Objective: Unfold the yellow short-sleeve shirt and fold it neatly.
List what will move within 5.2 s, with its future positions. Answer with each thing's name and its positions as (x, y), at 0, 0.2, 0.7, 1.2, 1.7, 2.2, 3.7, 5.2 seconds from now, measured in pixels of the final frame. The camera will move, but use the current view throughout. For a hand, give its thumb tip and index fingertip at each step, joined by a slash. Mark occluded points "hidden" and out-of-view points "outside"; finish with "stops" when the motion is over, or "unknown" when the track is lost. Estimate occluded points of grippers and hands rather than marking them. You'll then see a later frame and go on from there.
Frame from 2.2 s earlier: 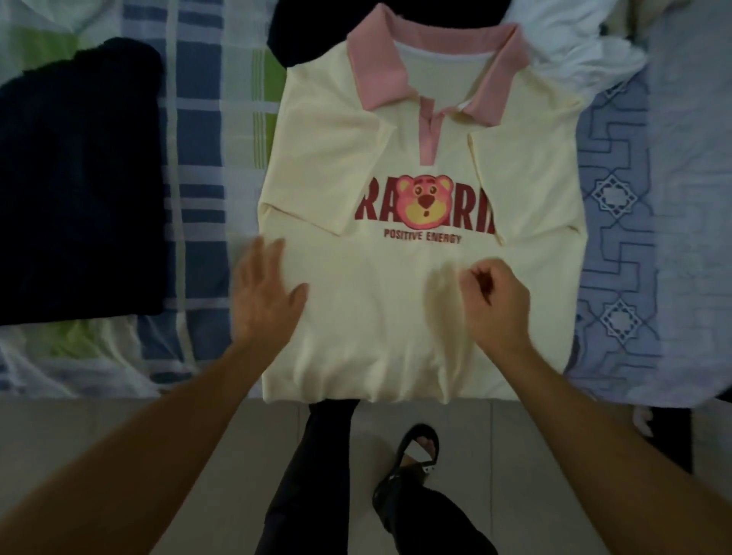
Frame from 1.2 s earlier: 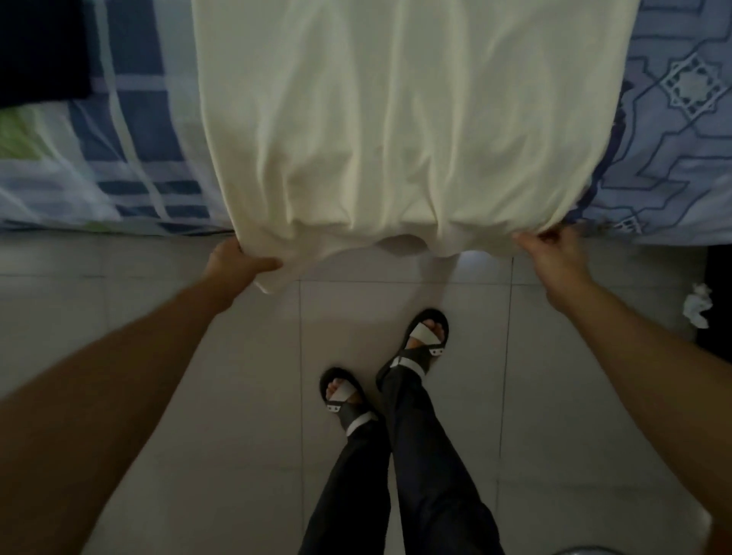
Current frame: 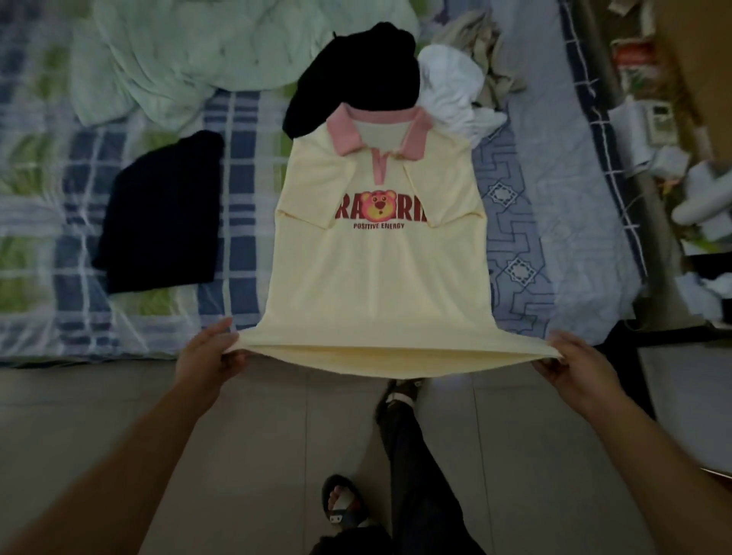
yellow polo shirt with pink collar: (381, 252) (384, 219) (383, 213) (380, 212) (379, 216) (379, 218) (381, 176) (381, 178)
left hand: (235, 336)/(235, 324) (252, 242)/(253, 246) (274, 222)/(267, 221) (272, 245)/(265, 253) (274, 303)/(273, 311) (262, 309)/(261, 317) (320, 140)/(307, 126) (374, 177)/(372, 160)
right hand: (547, 340)/(548, 335) (529, 258)/(527, 260) (492, 225)/(488, 227) (489, 218)/(493, 223) (484, 296)/(486, 303) (492, 310)/(491, 313) (450, 154)/(453, 143) (458, 190)/(462, 194)

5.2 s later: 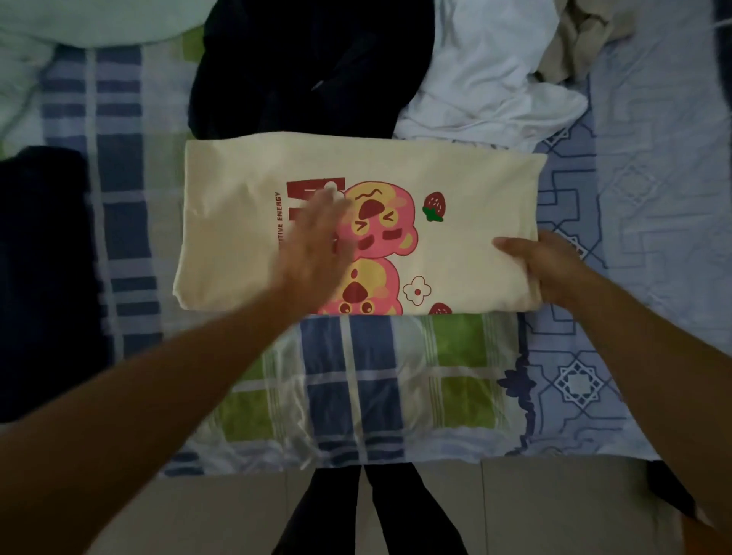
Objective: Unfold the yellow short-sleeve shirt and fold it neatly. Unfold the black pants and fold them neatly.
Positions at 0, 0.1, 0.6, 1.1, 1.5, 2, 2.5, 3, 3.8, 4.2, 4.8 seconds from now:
yellow polo shirt with pink collar: (363, 225) (363, 224) (480, 288) (399, 260) (381, 271) (379, 284) (378, 282) (389, 286) (56, 389) outside outside
left hand: (349, 238)/(345, 203) (393, 259)/(385, 219) (480, 292)/(467, 261) (394, 314)/(413, 307) (301, 307)/(311, 302) (313, 340)/(313, 330) (306, 325)/(287, 313) (348, 302)/(328, 280) outside outside outside
right hand: (492, 242)/(496, 240) (501, 237)/(508, 232) (628, 290)/(642, 257) (379, 270)/(395, 220) (352, 317)/(359, 288) (405, 311)/(412, 270) (447, 278)/(472, 239) (435, 308)/(444, 289) (177, 352)/(158, 304) outside (53, 331)/(83, 306)

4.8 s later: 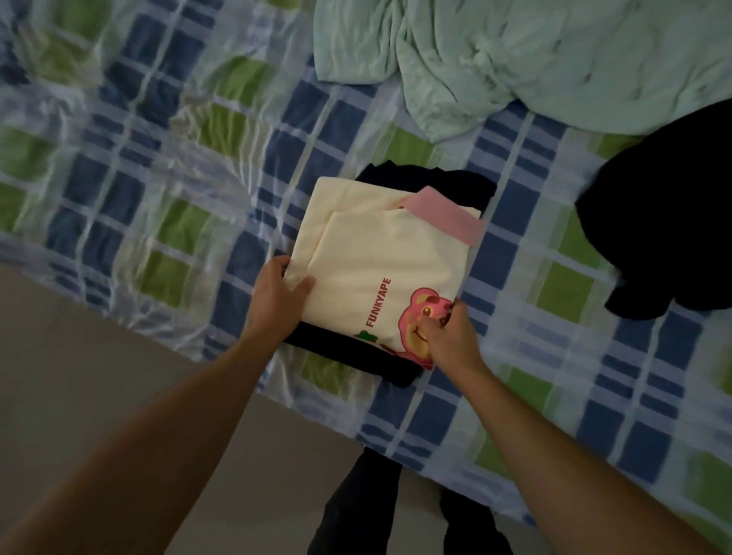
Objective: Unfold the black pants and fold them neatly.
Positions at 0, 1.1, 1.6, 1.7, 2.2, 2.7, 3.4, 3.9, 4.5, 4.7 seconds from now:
black pants: (666, 212) (707, 193) (716, 272) (731, 311) (674, 386) (620, 406) (664, 413) outside outside outside
left hand: (312, 278)/(291, 264) (689, 277)/(660, 219) (696, 404)/(679, 372) (715, 462)/(705, 440) (639, 545)/(651, 550) (651, 383)/(613, 346) outside outside unknown
right hand: (419, 315)/(437, 303) (704, 446)/outside (699, 436)/(731, 407) (703, 439)/(728, 414) outside/(703, 417) (671, 531)/(670, 528) outside/(728, 445) outside unknown

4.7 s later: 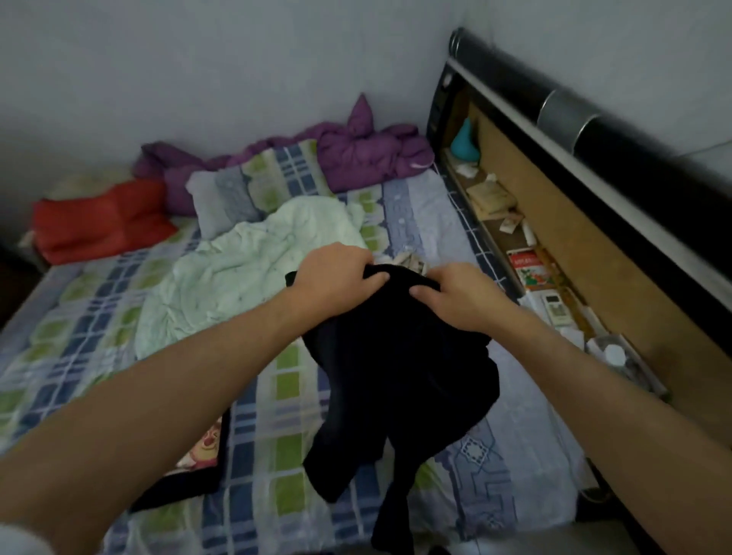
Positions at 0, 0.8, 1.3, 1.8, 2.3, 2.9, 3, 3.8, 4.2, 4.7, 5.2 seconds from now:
black pants: (395, 366) (414, 329) (411, 334) (414, 330) (455, 294) (437, 281) (440, 282) (387, 337) (388, 393) (377, 399) (354, 397)
left hand: (387, 270)/(360, 279) (407, 177)/(399, 197) (453, 215)/(439, 230) (405, 206)/(406, 208) (457, 157)/(458, 155) (375, 178)/(376, 177) (371, 193)/(371, 193) (301, 336)/(308, 320) (269, 452)/(268, 438) (280, 428)/(274, 434) (248, 430)/(231, 440)
right hand: (409, 288)/(423, 299) (420, 191)/(439, 204) (427, 180)/(414, 199) (454, 246)/(447, 262) (456, 366)/(402, 388) (506, 333)/(501, 324) (518, 321)/(514, 311) (464, 348)/(464, 347) (416, 426)/(417, 426) (393, 440)/(398, 441) (360, 449)/(361, 454)

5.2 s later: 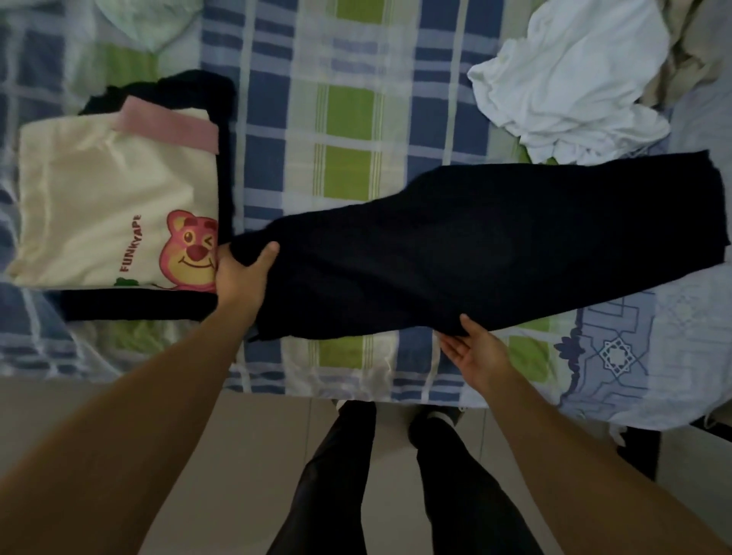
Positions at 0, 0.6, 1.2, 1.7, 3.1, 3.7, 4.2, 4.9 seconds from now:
black pants: (480, 243) (495, 250) (516, 244) (526, 242) (537, 241) (548, 243) (463, 247) (462, 248)
left hand: (276, 244)/(238, 244) (379, 276)/(357, 235) (591, 301)/(585, 268) (583, 294)/(595, 257) (612, 276)/(612, 240) (590, 250)/(598, 235) (553, 249)/(522, 238) (575, 238)/(549, 204)
right hand: (457, 316)/(451, 318) (612, 290)/(601, 288) outside (699, 237)/(702, 251) outside/(731, 211) (730, 197)/(730, 182) (570, 252)/(565, 241) (629, 211)/(624, 215)

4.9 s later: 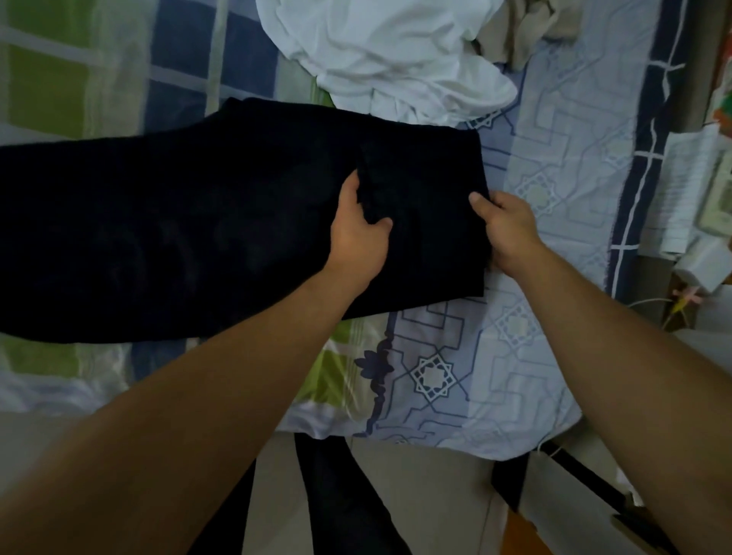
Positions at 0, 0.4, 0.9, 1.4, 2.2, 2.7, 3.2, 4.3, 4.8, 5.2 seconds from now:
black pants: (246, 223) (244, 220) (232, 226) (100, 232) (145, 228) (150, 223) (155, 232) (33, 229) (28, 226) (52, 230)
left hand: (387, 222)/(362, 175) (365, 227)/(331, 184) (350, 226)/(323, 186) (184, 206)/(213, 202) (202, 175)/(189, 144) (198, 175)/(207, 167) (230, 283)/(219, 275) outside outside outside
right hand: (470, 196)/(464, 201) (456, 209)/(455, 202) (464, 199)/(464, 194) (265, 190)/(269, 158) (332, 193)/(356, 195) (336, 116)/(333, 143) (315, 243)/(323, 230) (64, 269)/(71, 242) (88, 246)/(113, 234) (91, 281)/(129, 243)

